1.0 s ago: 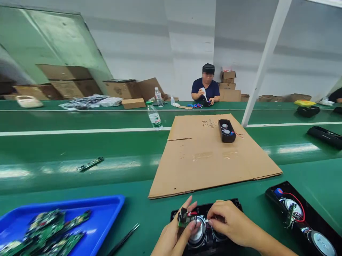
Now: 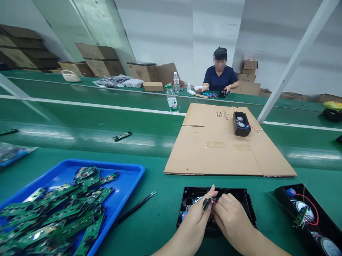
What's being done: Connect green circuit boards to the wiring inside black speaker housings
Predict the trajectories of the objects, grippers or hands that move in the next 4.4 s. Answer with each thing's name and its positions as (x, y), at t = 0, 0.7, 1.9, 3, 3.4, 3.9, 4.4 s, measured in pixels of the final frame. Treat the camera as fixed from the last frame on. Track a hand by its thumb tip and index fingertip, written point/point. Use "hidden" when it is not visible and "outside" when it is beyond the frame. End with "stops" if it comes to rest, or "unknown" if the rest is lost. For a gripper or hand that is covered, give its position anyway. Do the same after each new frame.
green circuit board: (207, 203) (209, 205) (208, 207) (200, 196) (202, 197) (206, 198) (207, 199)
left hand: (211, 202)/(218, 192) (213, 205)/(219, 190) (207, 211)/(217, 202) (206, 198)/(211, 197) (207, 200)/(209, 207) (207, 204)/(205, 213) (207, 201)/(210, 212)
right hand: (215, 207)/(212, 217) (220, 209)/(223, 206) (219, 205)/(212, 206) (217, 198)/(219, 199) (215, 205)/(213, 213) (215, 207)/(215, 218) (214, 206)/(212, 214)

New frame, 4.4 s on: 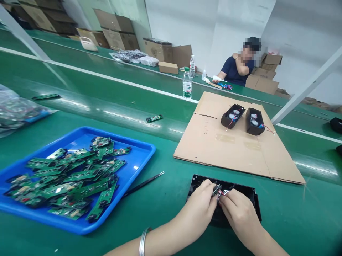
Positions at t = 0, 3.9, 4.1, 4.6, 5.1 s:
green circuit board: hidden (159, 175) (162, 180) (163, 180) (164, 191)
left hand: (216, 192)/(218, 203) (154, 180)/(167, 169) (160, 183)/(173, 172) (168, 186)/(171, 181) (174, 194)/(181, 185)
right hand: (223, 199)/(219, 205) (170, 181)/(164, 180) (181, 177)/(180, 175) (171, 182)/(165, 174) (177, 182)/(176, 189)

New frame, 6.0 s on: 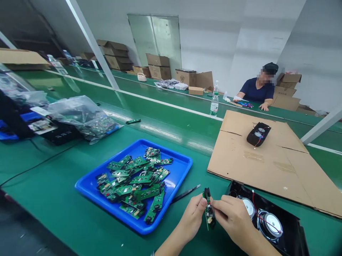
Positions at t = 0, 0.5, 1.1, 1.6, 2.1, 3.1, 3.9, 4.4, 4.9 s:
green circuit board: (208, 208) (206, 209) (207, 211) (209, 209) (251, 211) (246, 216) (248, 218) (253, 222) (251, 220)
left hand: (207, 195)/(214, 208) (206, 190)/(210, 213) (209, 197)/(208, 217) (208, 197)/(213, 209) (257, 216)/(252, 204) (251, 218)/(251, 215) (253, 219)/(255, 218) (258, 225)/(265, 225) (252, 221)/(260, 222)
right hand: (215, 204)/(211, 212) (214, 204)/(218, 220) (215, 206)/(217, 221) (256, 212)/(261, 214) (263, 207)/(261, 211) (263, 213)/(256, 220) (263, 215)/(255, 215) (262, 218)/(252, 203) (256, 213)/(253, 214)

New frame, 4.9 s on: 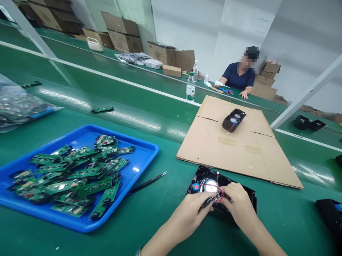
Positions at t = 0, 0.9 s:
green circuit board: (210, 201) (202, 195)
left hand: (211, 202)/(219, 201) (208, 195)/(210, 194)

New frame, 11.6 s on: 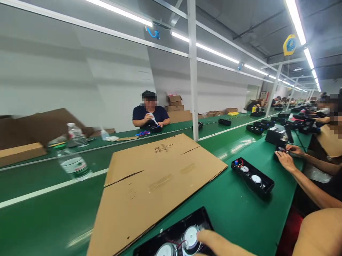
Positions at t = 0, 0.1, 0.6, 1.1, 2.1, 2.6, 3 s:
black speaker housing: (175, 240) (175, 243) (184, 240) stops
right hand: (224, 216)/(225, 230) (231, 204)/(230, 218) unknown

